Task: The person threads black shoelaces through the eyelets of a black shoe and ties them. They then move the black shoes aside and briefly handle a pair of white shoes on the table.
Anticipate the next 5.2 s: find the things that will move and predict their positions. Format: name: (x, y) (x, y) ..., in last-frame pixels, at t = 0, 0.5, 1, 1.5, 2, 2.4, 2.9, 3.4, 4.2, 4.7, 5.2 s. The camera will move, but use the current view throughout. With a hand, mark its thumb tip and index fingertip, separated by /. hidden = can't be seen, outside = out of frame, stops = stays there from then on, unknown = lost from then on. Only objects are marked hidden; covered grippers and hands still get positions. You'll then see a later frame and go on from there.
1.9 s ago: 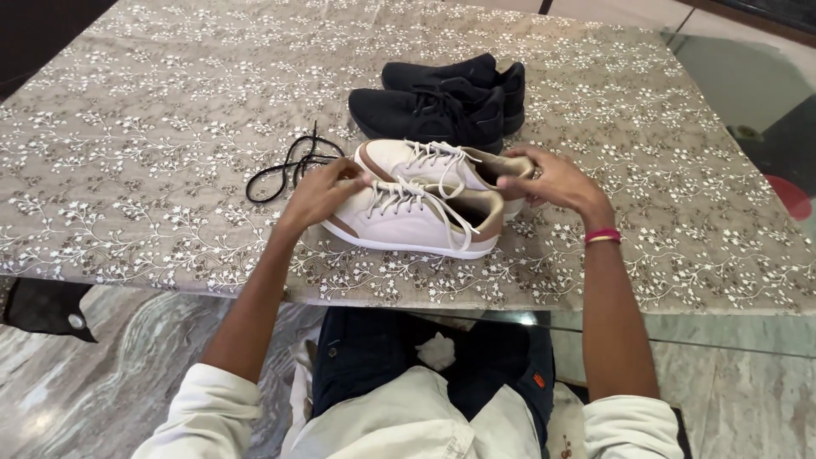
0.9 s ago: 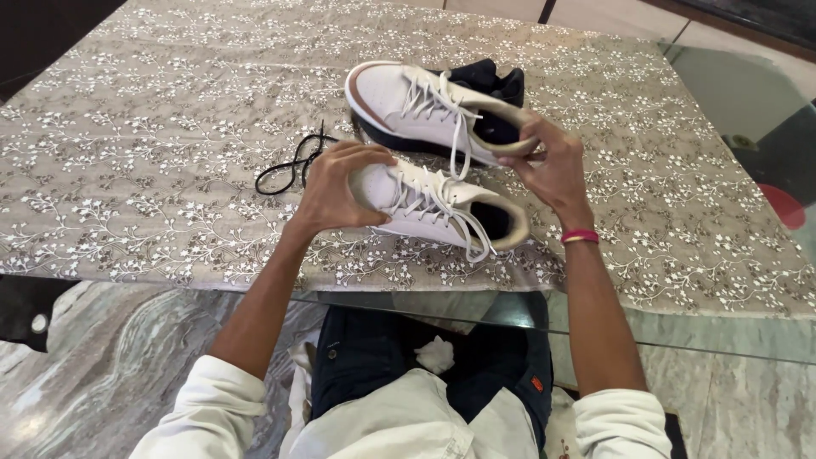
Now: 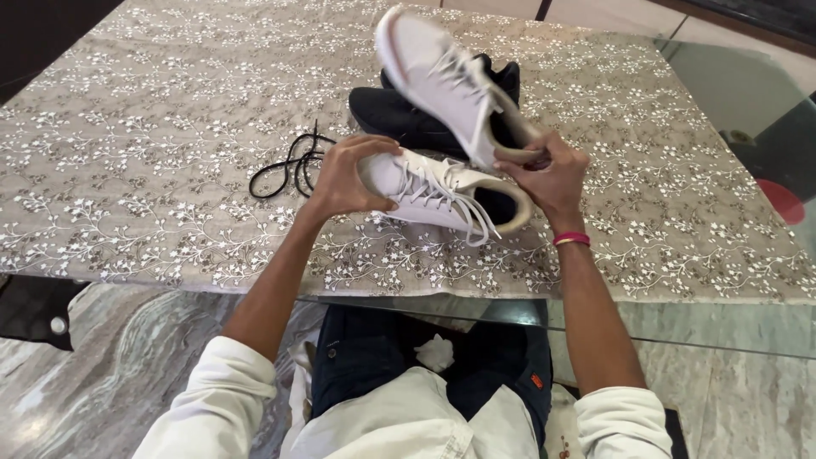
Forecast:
white sneaker with tan trim: (440, 194) (432, 174) (428, 171) (410, 154) (424, 109) (424, 106) (422, 111) (448, 93) stops
white sneaker with tan trim: (456, 92) (500, 81) (491, 83) (488, 93) (493, 106) (492, 108) (493, 109) (513, 106) (514, 105) (510, 113) (513, 113)
loose black shoelace: (291, 166) (291, 166) (291, 166) (291, 166) (291, 166) (291, 166) (291, 166) (291, 166) (291, 166) (291, 166) (313, 167)
left hand: (391, 205)/(397, 154) (382, 171)/(403, 134) (504, 245)/(480, 191) (441, 228)/(459, 200) (387, 185)/(407, 177) (389, 187)/(400, 173) (419, 201)/(402, 166) (446, 197)/(437, 187) (434, 177)/(427, 167) (436, 179)/(408, 136) (349, 174)/(305, 151)
right hand: (497, 163)/(526, 152) (486, 169)/(527, 156) (515, 181)/(515, 155) (507, 193)/(503, 176) (466, 205)/(477, 190) (461, 208)/(474, 189) (465, 210)/(479, 185) (488, 208)/(492, 192) (490, 202)/(496, 181) (476, 204)/(500, 189) (483, 206)/(498, 182)

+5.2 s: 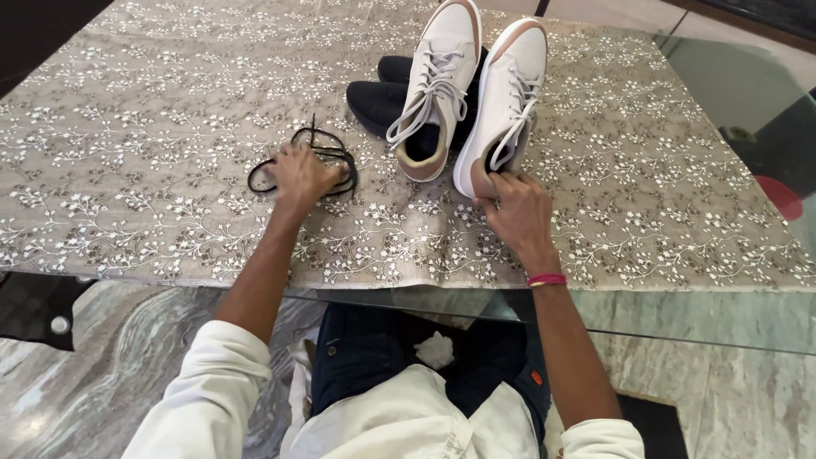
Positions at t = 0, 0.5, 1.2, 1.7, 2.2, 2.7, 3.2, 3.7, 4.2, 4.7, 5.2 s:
white sneaker with tan trim: (437, 89) (437, 89) (437, 89) (437, 89) (437, 89) (437, 89) (437, 89) (437, 89) (434, 87) (435, 91) (450, 102)
white sneaker with tan trim: (504, 108) (503, 106) (509, 112) (540, 143) (540, 143) (540, 143) (540, 143) (540, 143) (535, 144) (528, 132) (518, 104)
loose black shoelace: (306, 162) (372, 167) (432, 143) (447, 144) (433, 159) (454, 141) (429, 183) (295, 421) (266, 430) (266, 430) hidden
left hand: (343, 170)/(300, 148) (348, 144)/(353, 126) (432, 115)/(445, 96) (422, 125)/(430, 109) (406, 131)/(418, 127) (440, 144)/(441, 149) (427, 139)/(429, 125) (359, 312)/(386, 306) (431, 185)/(420, 148) (433, 185)/(430, 168) (446, 199)/(452, 180)
right hand: (475, 200)/(490, 177) (477, 202)/(491, 174) (480, 154)/(510, 122) (458, 149)/(451, 142) (450, 168)/(446, 156) (457, 148)/(474, 133) (444, 160)/(427, 134) (484, 134)/(455, 147) (557, 153)/(593, 161) (517, 173)/(532, 164) (478, 193)/(498, 181)

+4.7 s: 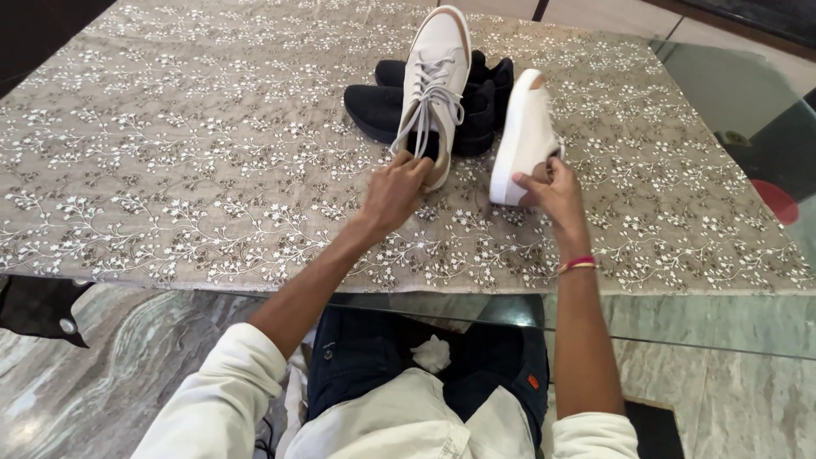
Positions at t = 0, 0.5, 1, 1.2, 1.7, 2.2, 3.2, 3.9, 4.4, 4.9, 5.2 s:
white sneaker with tan trim: (432, 96) (447, 106) (429, 95) (418, 94) (416, 103) (425, 101) stops
white sneaker with tan trim: (525, 136) (516, 109) (498, 116) (487, 113) (482, 118) (493, 113) (494, 122) stops
left hand: (431, 189)/(427, 172) (444, 203)/(450, 184) (428, 189)/(434, 179) (416, 191)/(425, 177) (410, 191)/(421, 179) (410, 187)/(422, 168) (431, 200)/(372, 133) (417, 205)/(422, 150) stops
right hand: (515, 177)/(530, 167) (476, 197)/(496, 185) (462, 194)/(480, 187) (453, 192)/(466, 187) (444, 195)/(459, 174) (448, 197)/(465, 168) (468, 187)/(503, 169) (457, 205)/(460, 162) stops

